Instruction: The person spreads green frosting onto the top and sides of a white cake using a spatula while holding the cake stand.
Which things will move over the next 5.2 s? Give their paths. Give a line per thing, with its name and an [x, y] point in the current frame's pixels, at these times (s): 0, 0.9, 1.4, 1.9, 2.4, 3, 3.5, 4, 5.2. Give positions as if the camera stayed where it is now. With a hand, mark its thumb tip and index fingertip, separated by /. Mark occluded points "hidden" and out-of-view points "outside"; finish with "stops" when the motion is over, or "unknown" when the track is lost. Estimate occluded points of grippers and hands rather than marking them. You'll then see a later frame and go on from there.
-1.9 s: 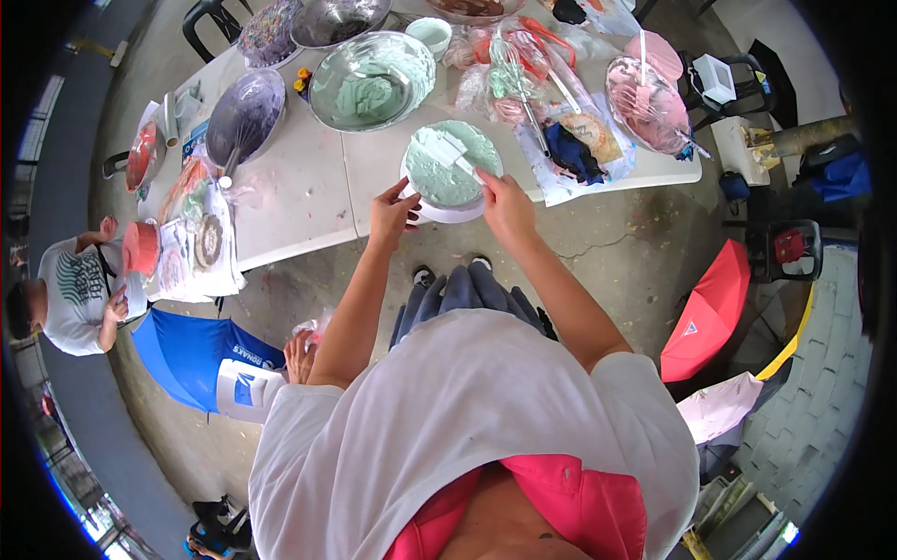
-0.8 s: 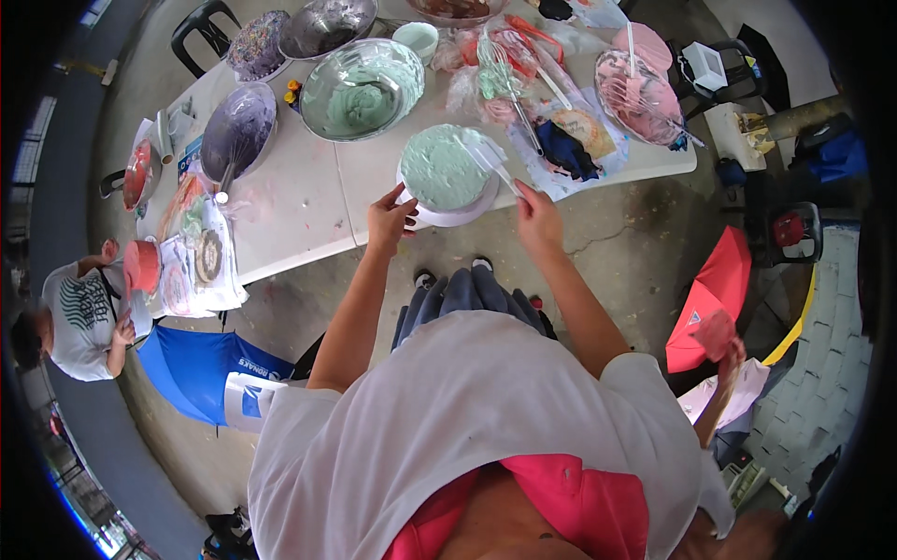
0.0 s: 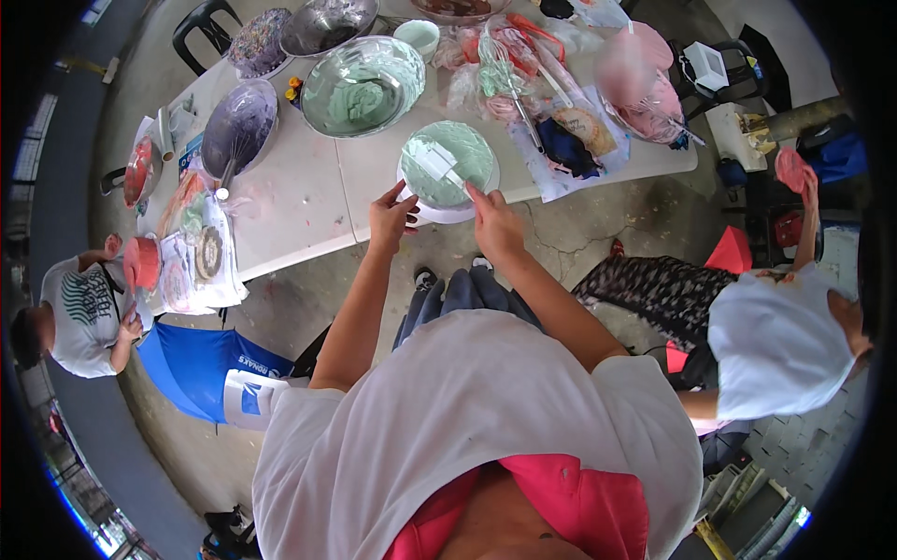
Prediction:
white spatula: [446, 168] [499, 157] [492, 173] [477, 172] [481, 160] [442, 165] [445, 165] [450, 156] [490, 176]
right hand: [483, 210]/[473, 184] [516, 206]/[514, 181] [517, 226]/[515, 200] [513, 221]/[508, 195] [514, 203]/[509, 179] [485, 199]/[476, 176] [486, 192]/[477, 174] [487, 188]/[477, 171] [520, 224]/[518, 203]

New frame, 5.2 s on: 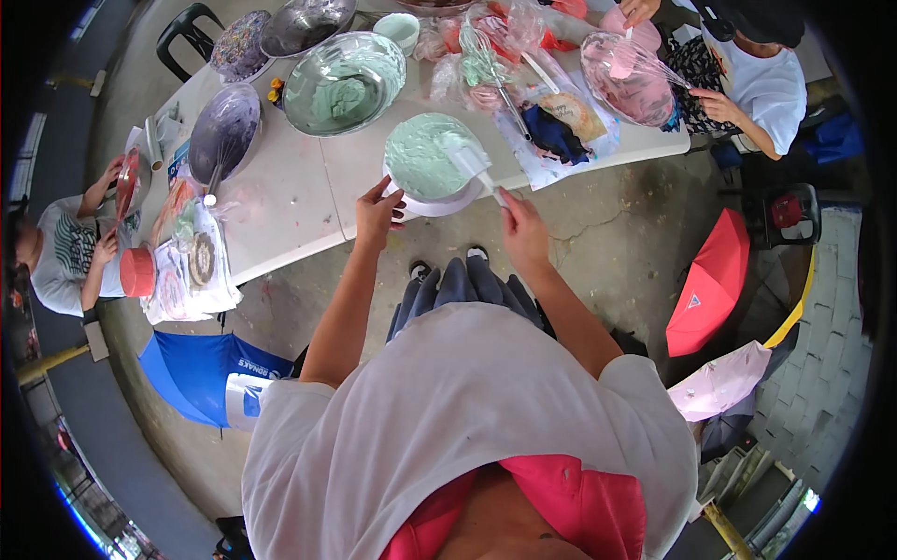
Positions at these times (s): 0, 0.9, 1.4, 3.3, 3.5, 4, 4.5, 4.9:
white spatula: [476, 167] [505, 173] [472, 148] [507, 171] [480, 176] [511, 171] [468, 120] [388, 64]
right hand: [509, 213]/[506, 192] [539, 205]/[535, 188] [511, 162]/[503, 149] [541, 197]/[539, 183] [525, 199]/[523, 186] [549, 194]/[549, 179] [509, 142]/[511, 130] [434, 55]/[426, 54]

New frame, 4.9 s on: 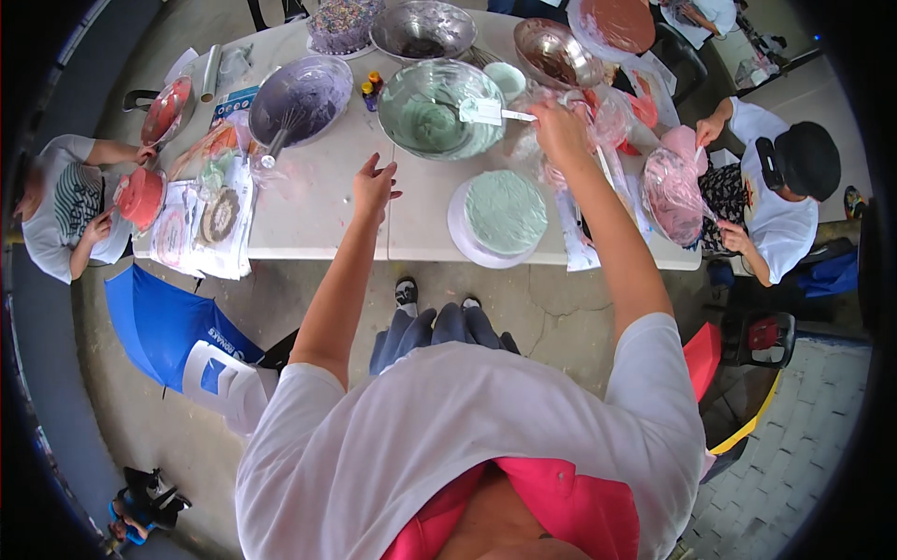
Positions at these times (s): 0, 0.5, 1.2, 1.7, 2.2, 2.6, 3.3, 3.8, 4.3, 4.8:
white spatula: [495, 112] [473, 97] [448, 135] [510, 170] [556, 239] [555, 239] [544, 255] [512, 266] [504, 253] [491, 249]
green-frosted cake on white stand: [500, 216] [500, 216] [500, 216] [500, 216] [500, 216] [500, 216] [486, 217] [477, 220] [455, 221] [458, 230]
left hand: [397, 168]/[379, 157] [407, 153]/[392, 137] [404, 161]/[394, 138] [399, 147]/[386, 128] [422, 200]/[416, 183] [453, 263]/[447, 257] [453, 254]/[453, 246] [442, 259]/[443, 238] [431, 264]/[424, 241] [436, 272]/[436, 263]
right hand: [539, 123]/[531, 118] [500, 79]/[494, 86] [476, 123]/[474, 121] [550, 195]/[551, 185] [588, 272]/[589, 261] [584, 271]/[585, 261] [574, 288]/[579, 278] [551, 304]/[550, 295] [527, 296]/[526, 291] [506, 297]/[504, 289]

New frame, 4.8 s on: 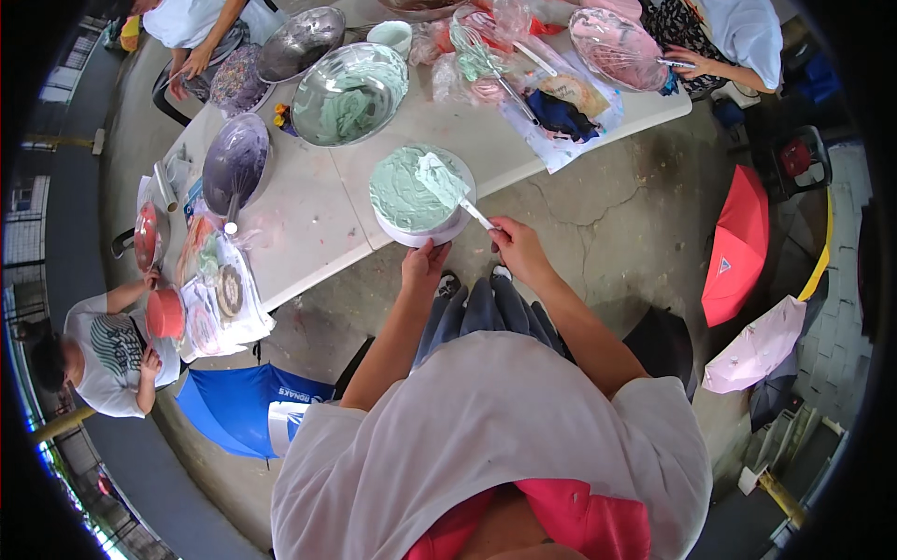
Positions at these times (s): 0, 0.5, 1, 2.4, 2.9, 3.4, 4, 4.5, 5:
white spatula: [454, 193] [447, 198] [439, 191] [451, 217] [453, 198] [440, 174] [455, 189] [461, 227] [445, 191]
left hand: [428, 240]/[426, 232] [429, 238]/[430, 229] [425, 241]/[426, 233] [413, 243]/[414, 237] stops
right hand: [492, 230]/[488, 223] [489, 236]/[486, 224] [474, 227]/[472, 209] [457, 261]/[456, 242] [479, 253]/[479, 224] [471, 222]/[465, 191] [467, 222]/[462, 209] [476, 269]/[468, 255] [473, 224]/[470, 200]

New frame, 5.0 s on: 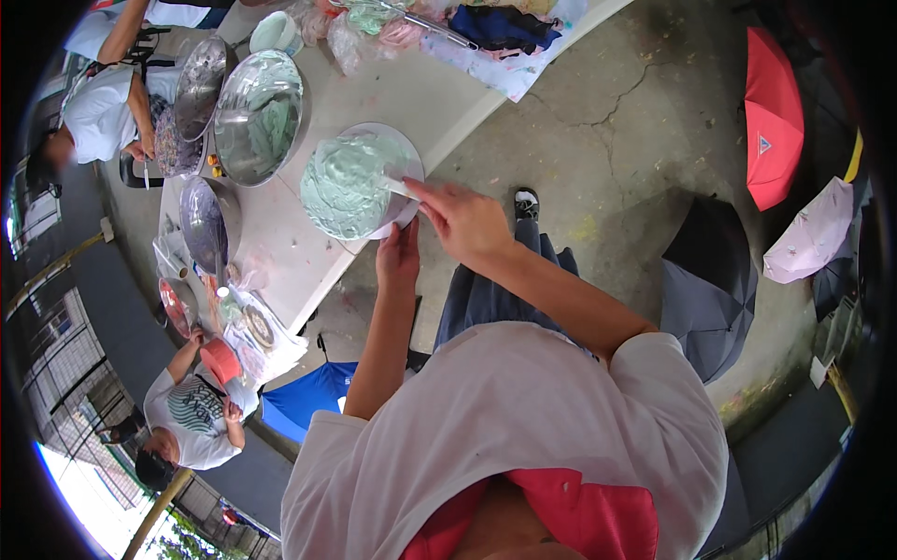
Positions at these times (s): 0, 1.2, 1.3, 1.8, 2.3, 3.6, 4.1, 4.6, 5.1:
white spatula: [385, 182] [443, 182] [448, 186] [442, 189] [424, 164] [445, 181] [410, 168] [418, 146] [419, 165]
green-frosted cake on white stand: [356, 183] [358, 185] [358, 184] [360, 182] [361, 184] [365, 197] [366, 196] [365, 201] [368, 207]
left hand: [392, 224]/[394, 213] [394, 225]/[393, 215] [394, 224]/[394, 214] [395, 222]/[396, 212] [397, 224]/[396, 214] [396, 239]/[394, 228] [396, 239]/[395, 227] [395, 244]/[393, 232] [392, 253]/[392, 240]
right hand: [433, 205]/[419, 180] [479, 233]/[470, 208] [481, 240]/[473, 214] [475, 240]/[468, 216] [456, 211]/[448, 188] [478, 229]/[469, 209] [446, 221]/[434, 190] [462, 193]/[449, 169] [461, 202]/[451, 184]

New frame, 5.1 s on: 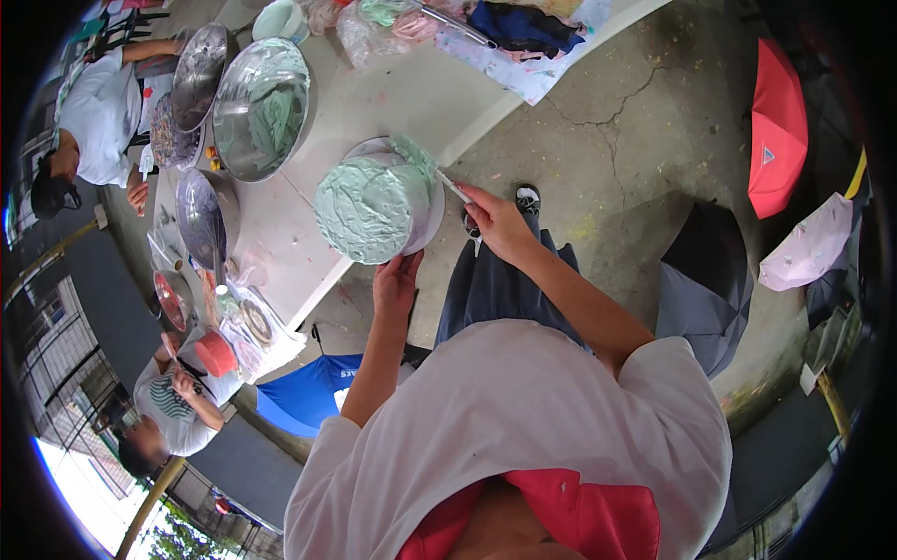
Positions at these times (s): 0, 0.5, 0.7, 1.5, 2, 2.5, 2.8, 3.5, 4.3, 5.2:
white spatula: [428, 167] [393, 161] [410, 137] [404, 146] [420, 180] [434, 176] [411, 181] [438, 170] [414, 171] [425, 175]
right hand: [470, 207]/[460, 187] [451, 198]/[434, 174] [463, 193]/[448, 167] [460, 200]/[443, 175] [464, 223]/[450, 198] [475, 226]/[464, 202] [457, 239]/[446, 208] [470, 229]/[463, 204] [452, 239]/[444, 207] [459, 225]/[449, 197]

